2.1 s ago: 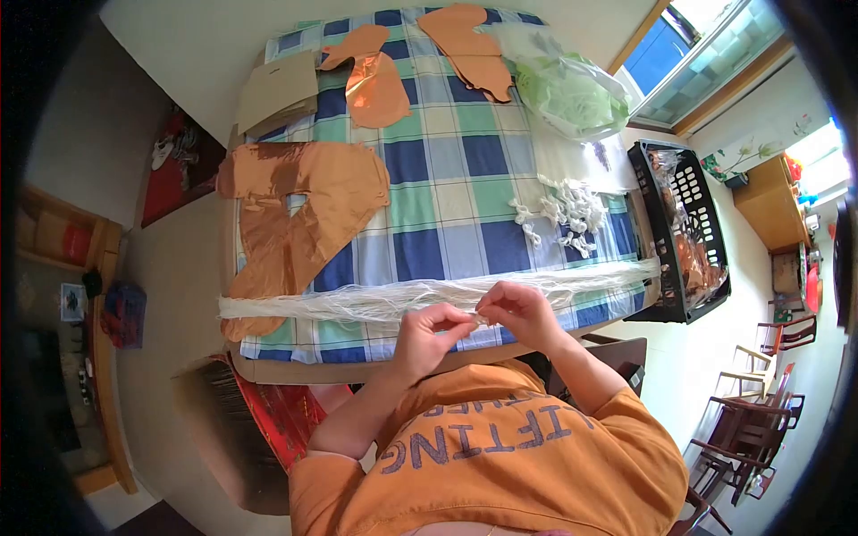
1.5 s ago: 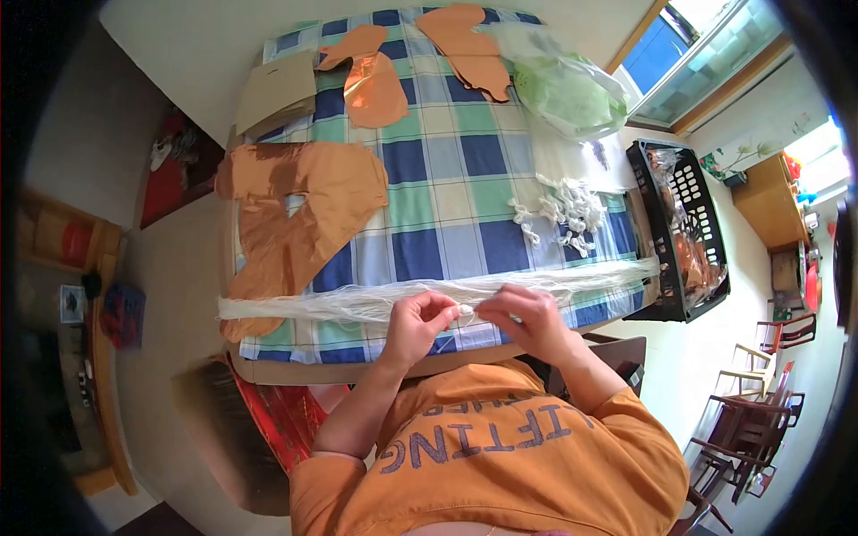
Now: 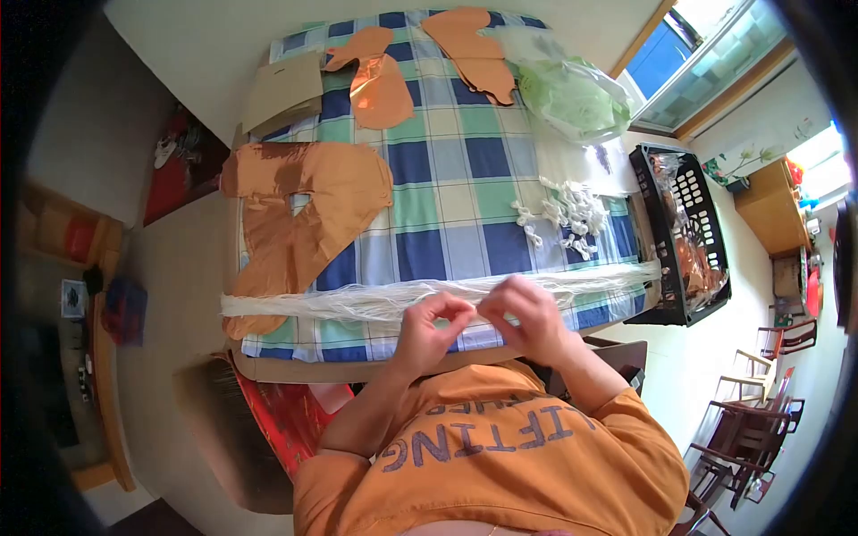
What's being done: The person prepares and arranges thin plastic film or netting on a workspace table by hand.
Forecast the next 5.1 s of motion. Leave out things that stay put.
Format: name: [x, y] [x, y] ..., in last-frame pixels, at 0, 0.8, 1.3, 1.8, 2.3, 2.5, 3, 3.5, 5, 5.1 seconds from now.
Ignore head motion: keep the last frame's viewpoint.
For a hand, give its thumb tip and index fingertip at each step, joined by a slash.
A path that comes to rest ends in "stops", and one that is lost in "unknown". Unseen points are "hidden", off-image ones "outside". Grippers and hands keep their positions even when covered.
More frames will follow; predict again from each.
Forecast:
white ribbon strand: [476, 311] [468, 312] [472, 309] [482, 282] [549, 200] [538, 199] hidden hidden hidden hidden
white ribbon strand: hidden hidden hidden hidden hidden hidden hidden [476, 307] [458, 287] [477, 318]
left hand: [470, 315]/[469, 312] [469, 314]/[466, 309] [469, 311]/[468, 308] [469, 292]/[469, 288] [457, 285]/[459, 277] [438, 282]/[438, 278] [447, 302]/[444, 302] [475, 302]/[471, 297] [464, 314]/[472, 306] [470, 329]/[480, 321]
right hand: [484, 316]/[484, 310] [471, 321]/[476, 315] [478, 315]/[484, 310] [479, 297]/[482, 281] [534, 197]/[536, 191] [531, 202]/[533, 192] [526, 273]/[524, 266] [476, 313]/[478, 273] [476, 332]/[471, 323] [486, 322]/[483, 309]

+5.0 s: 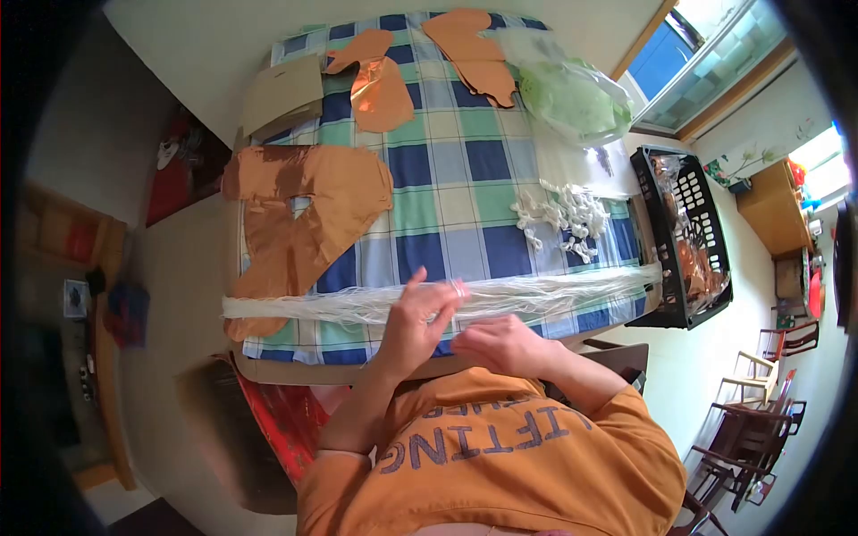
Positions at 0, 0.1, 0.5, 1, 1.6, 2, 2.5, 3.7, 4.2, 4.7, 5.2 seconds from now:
white ribbon strand: [456, 291] [476, 322] [493, 334] [489, 341] [493, 347] [469, 300] [472, 314] [470, 323] [478, 317] [466, 310] [467, 304]
left hand: [462, 318]/[471, 310] [468, 333]/[478, 325] [472, 348]/[492, 339] [471, 348]/[481, 338] [472, 352]/[480, 342] [460, 339]/[475, 320] [469, 322]/[465, 318] [472, 329]/[475, 320] [472, 326]/[472, 317] [452, 310]/[453, 306] [462, 312]/[461, 310]
right hand: [474, 336]/[469, 327] [484, 326]/[481, 314] [493, 315]/[493, 309] [483, 341]/[487, 329] [486, 325]/[481, 320] [485, 330]/[482, 325] [484, 316]/[481, 303] [481, 332]/[478, 320] [489, 320]/[489, 316] [484, 324]/[486, 319] [467, 331]/[467, 325]

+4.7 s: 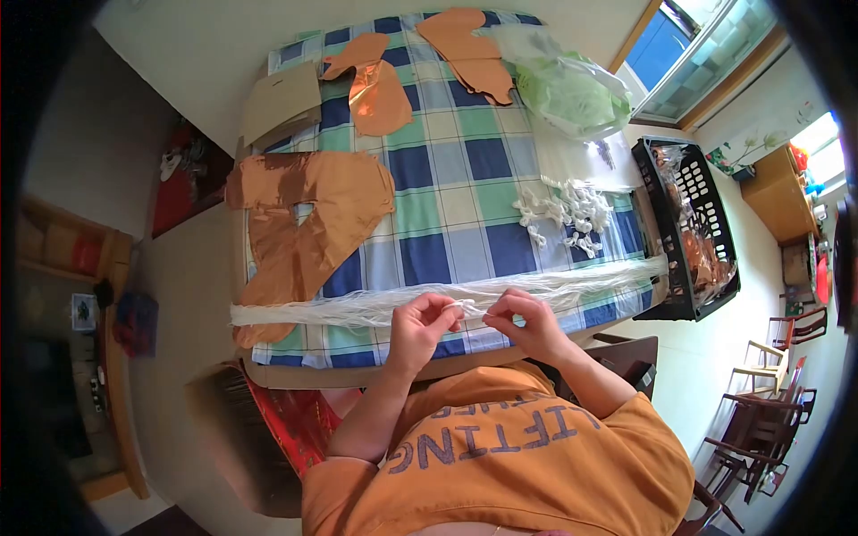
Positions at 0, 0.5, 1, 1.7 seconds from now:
left hand: [456, 310]/[457, 306] [466, 312]/[466, 309] [468, 311]/[463, 309] [474, 315]/[474, 313]
right hand: [489, 323]/[490, 318] [473, 330]/[472, 325] [475, 337]/[473, 331] [481, 304]/[484, 301]

